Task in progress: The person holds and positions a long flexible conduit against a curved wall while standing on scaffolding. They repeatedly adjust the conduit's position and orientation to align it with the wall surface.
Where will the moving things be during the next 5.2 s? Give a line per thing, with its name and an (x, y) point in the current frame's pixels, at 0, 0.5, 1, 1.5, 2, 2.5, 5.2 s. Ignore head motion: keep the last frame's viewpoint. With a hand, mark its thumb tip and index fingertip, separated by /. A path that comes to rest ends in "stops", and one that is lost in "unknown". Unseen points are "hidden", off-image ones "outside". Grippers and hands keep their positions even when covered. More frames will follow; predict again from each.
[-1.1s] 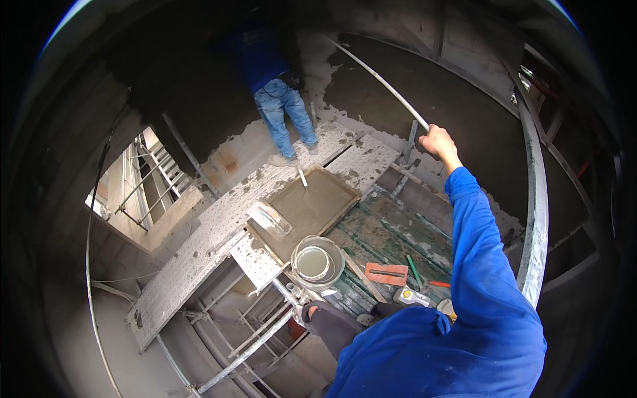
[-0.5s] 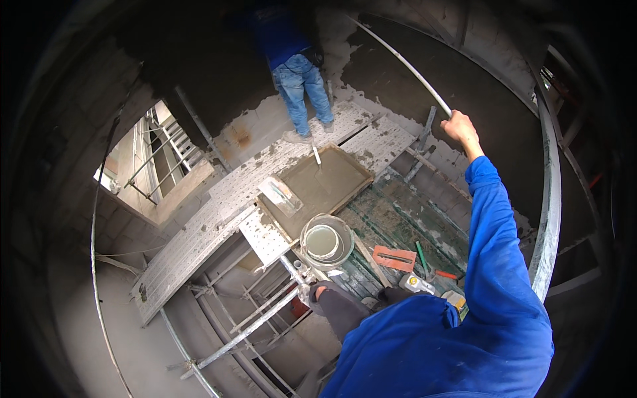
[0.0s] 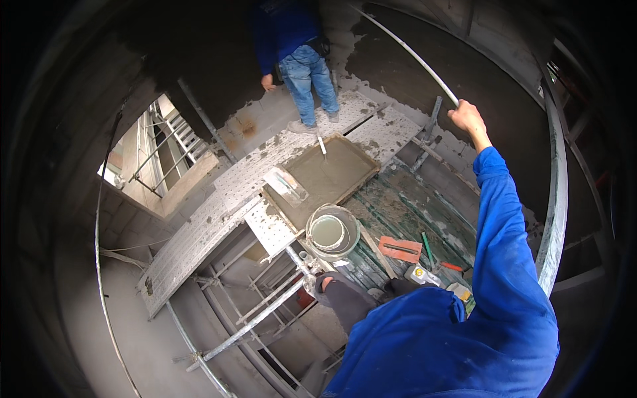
long white conduit: (418, 58) (415, 55) (412, 51) (406, 47) stops
long stained grey conduit: (98, 254) (101, 270) (112, 314) (111, 311) (113, 316) (114, 320) (126, 358)
right hand: (452, 112)/(458, 107) (453, 112)/(460, 106) (457, 108)/(462, 98) (458, 107)/(463, 97) (458, 107)/(463, 96) (457, 105)/(462, 95) (455, 98)/(461, 93)

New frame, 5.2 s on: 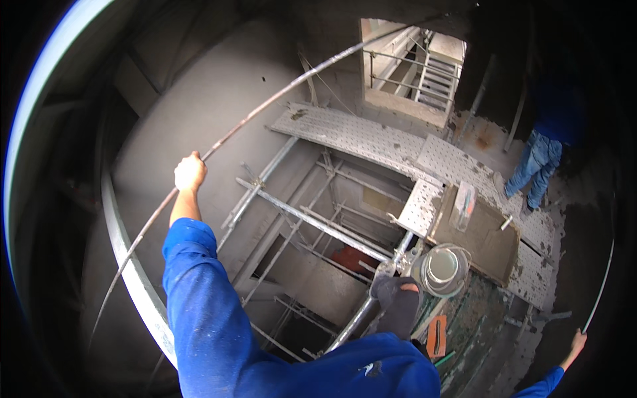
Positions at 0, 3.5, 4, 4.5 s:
long white conduit: (608, 264) (590, 315) (587, 320) (591, 312)
long stained grey conduit: (244, 121) hidden hidden (337, 51)

